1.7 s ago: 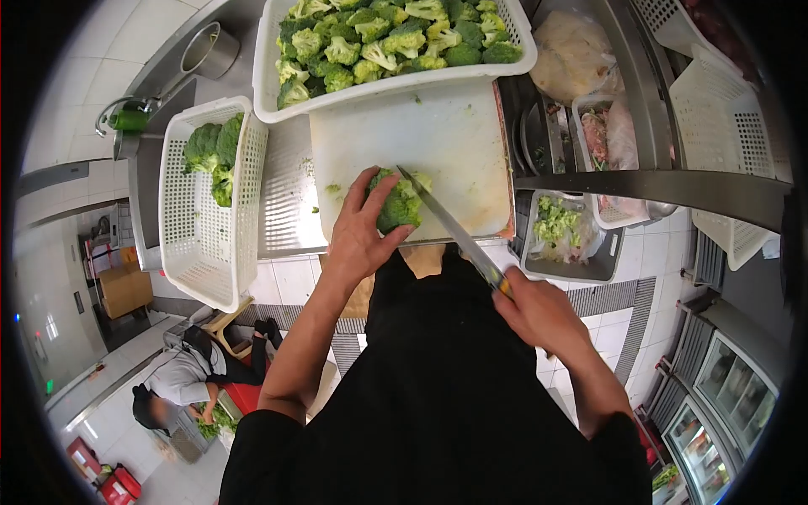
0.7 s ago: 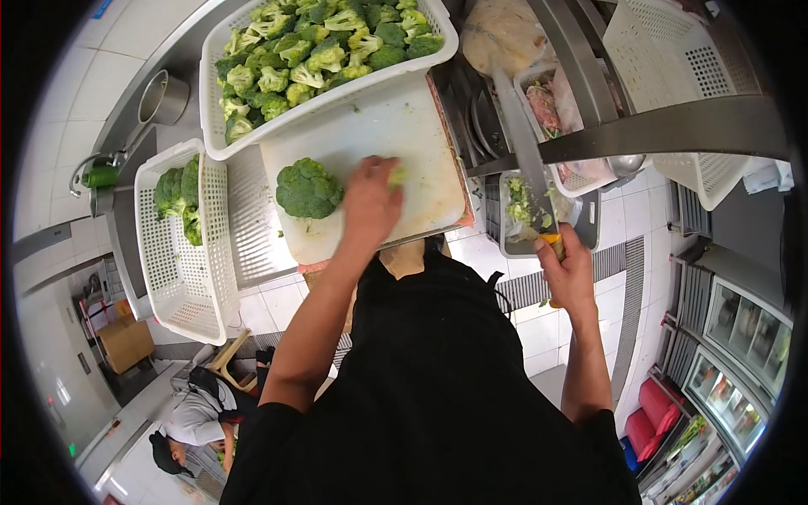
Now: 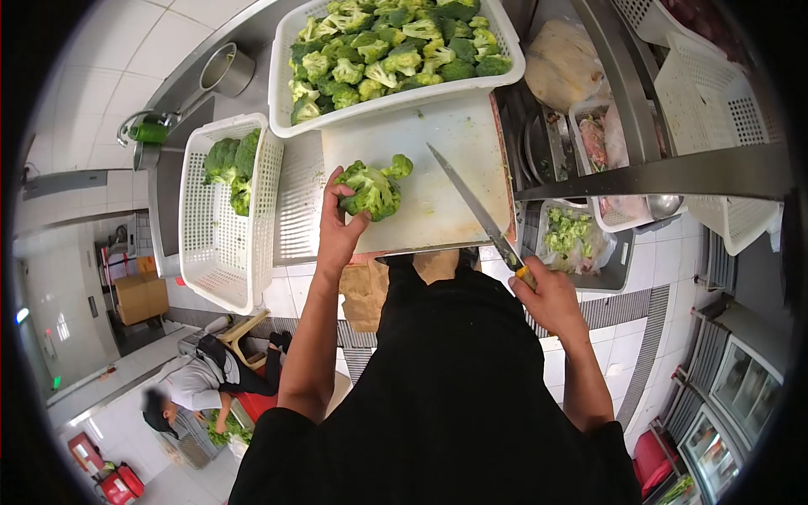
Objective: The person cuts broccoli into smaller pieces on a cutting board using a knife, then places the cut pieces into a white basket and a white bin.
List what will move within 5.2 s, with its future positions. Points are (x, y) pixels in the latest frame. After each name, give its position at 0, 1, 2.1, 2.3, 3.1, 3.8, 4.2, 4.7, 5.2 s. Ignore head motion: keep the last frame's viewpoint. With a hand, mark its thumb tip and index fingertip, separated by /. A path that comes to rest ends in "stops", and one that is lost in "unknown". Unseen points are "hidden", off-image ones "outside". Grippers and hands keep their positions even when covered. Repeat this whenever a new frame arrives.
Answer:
long knife with yellow handle: (484, 218) (461, 218) (497, 238) (488, 223) (472, 215) (408, 209) (378, 166) (373, 160) (351, 176)
broccoli head: (370, 191) (360, 198) (342, 192) (342, 192) (346, 210) (356, 210) (367, 223) (363, 220) (359, 221)
broccoli floret: (400, 165) (400, 165) (465, 98) hidden hidden hidden hidden hidden hidden
left hand: (367, 211)/(352, 188) (364, 187)/(360, 179) (466, 114)/(471, 77) (323, 77)/(313, 50) (349, 228)/(332, 194) (363, 215)/(342, 196) (386, 235)/(361, 238) (382, 227)/(360, 235) (373, 234)/(357, 219)
right hand: (514, 277)/(525, 264) (492, 277)/(503, 262) (519, 292)/(529, 279) (513, 279)/(523, 264) (500, 268)/(509, 245) (444, 265)/(454, 244) (409, 241)/(419, 220) (414, 207)/(420, 188) (392, 218)/(397, 199)

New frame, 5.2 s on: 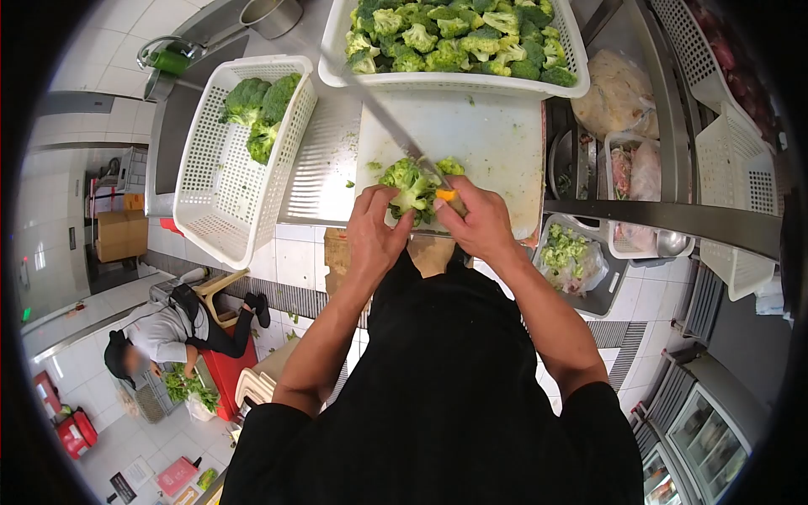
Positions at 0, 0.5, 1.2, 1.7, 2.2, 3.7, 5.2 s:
long knife with yellow handle: (404, 141) (412, 140) (394, 151) (410, 147) (430, 134) (389, 146) (418, 193)
broccoli head: (409, 189) (410, 188) (405, 186) (408, 190) (415, 177) (399, 172) (408, 173)
left hand: (406, 208)/(394, 188) (403, 207)/(394, 186) (396, 205)/(400, 179) (396, 207)/(387, 182) (402, 193)/(402, 163) (400, 184)/(380, 161) (396, 203)/(388, 193)
right hand: (439, 196)/(445, 178) (445, 195)/(452, 181) (433, 200)/(438, 184) (433, 209)/(442, 196) (444, 205)/(454, 191) (420, 196)/(427, 187) (454, 222)/(463, 216)

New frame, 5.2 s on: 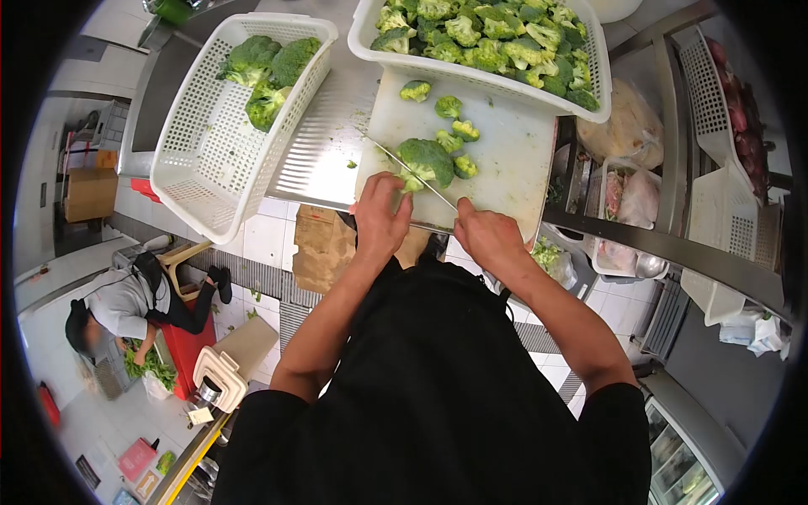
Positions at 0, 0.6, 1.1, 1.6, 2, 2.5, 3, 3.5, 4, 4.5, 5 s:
long knife with yellow handle: (427, 186) (474, 211) (575, 220) (553, 220) (553, 213) (560, 228) (537, 210) (514, 220) (504, 222) (500, 232) (496, 235)
broccoli head: (424, 164) (440, 186) (440, 186) (440, 186) (440, 186) (440, 186) (434, 180) (452, 151) (448, 150) (457, 169) (452, 172)
broccoli floret: (465, 165) (465, 165) (465, 165) (465, 165) (483, 161) hidden hidden hidden hidden hidden hidden
broccoli floret: (448, 107) (448, 107) (448, 107) (478, 123) (506, 133) hidden hidden hidden hidden hidden hidden
broccoli floret: (466, 130) (466, 130) (466, 130) (479, 145) hidden hidden hidden hidden hidden hidden hidden
broccoli core piece: (408, 182) (352, 175) hidden hidden hidden hidden hidden hidden hidden hidden hidden
left hand: (405, 193)/(398, 181) (348, 178)/(343, 172) (456, 154)/(454, 125) (464, 178)/(493, 133) (481, 172)/(503, 152) (592, 84)/(608, 54) (416, 192)/(448, 152) (442, 160)/(436, 119) (451, 168)/(448, 127) (458, 181)/(454, 143) (455, 186)/(447, 149)
right hand: (460, 220)/(469, 215) (492, 272)/(500, 257) (563, 277)/(568, 273) (543, 278)/(547, 275) (546, 271)/(553, 272) (551, 280)/(555, 276) (537, 269)/(544, 264) (525, 277)/(534, 267) (520, 287)/(531, 277) (520, 301)/(528, 286) (519, 303)/(530, 293)

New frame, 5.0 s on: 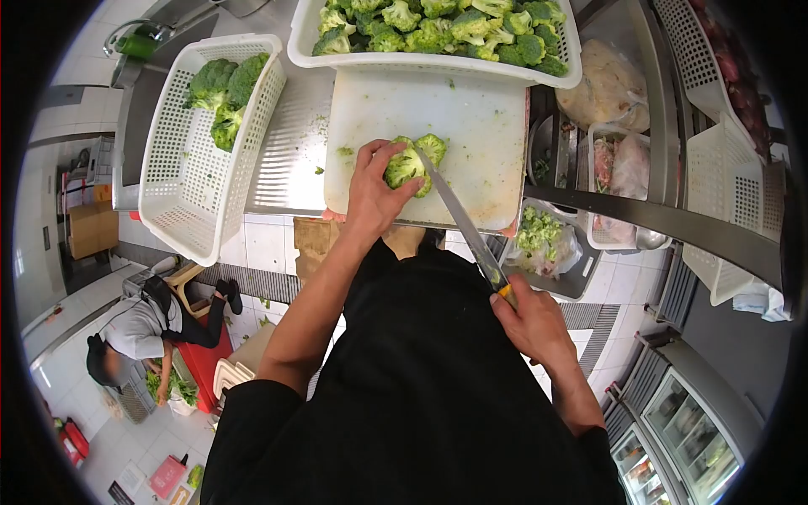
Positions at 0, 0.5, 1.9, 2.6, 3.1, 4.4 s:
long knife with yellow handle: (466, 225) (418, 171) (442, 204) (444, 219) (431, 201) (424, 215)
broccoli head: (414, 164) (412, 159) (426, 151) stops
broccoli chunk: hidden hidden (359, 145) (375, 147) (368, 153) (337, 165)
left hand: (418, 178)/(404, 142) (411, 176)/(396, 140) (349, 155)/(344, 130) (373, 163)/(375, 127) (366, 164)/(368, 130) (330, 171)/(337, 149)
right hand: (497, 296)/(510, 283) (440, 219)/(453, 215) (469, 255)/(481, 246) (482, 277)/(495, 271) (470, 247)/(480, 241) (477, 264)/(490, 253)

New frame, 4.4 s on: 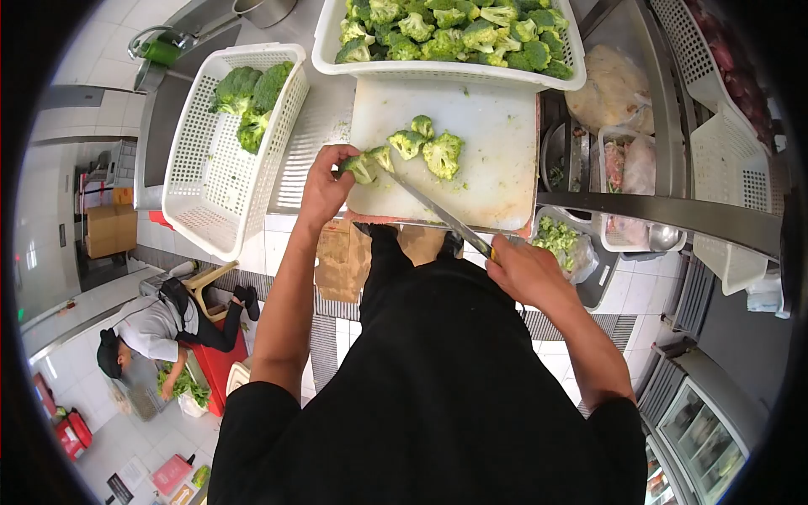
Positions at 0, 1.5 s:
long knife with yellow handle: (442, 213) (520, 214)
left hand: (352, 173)/(359, 151) outside
right hand: (492, 260)/(505, 250) (531, 283)/(542, 280)

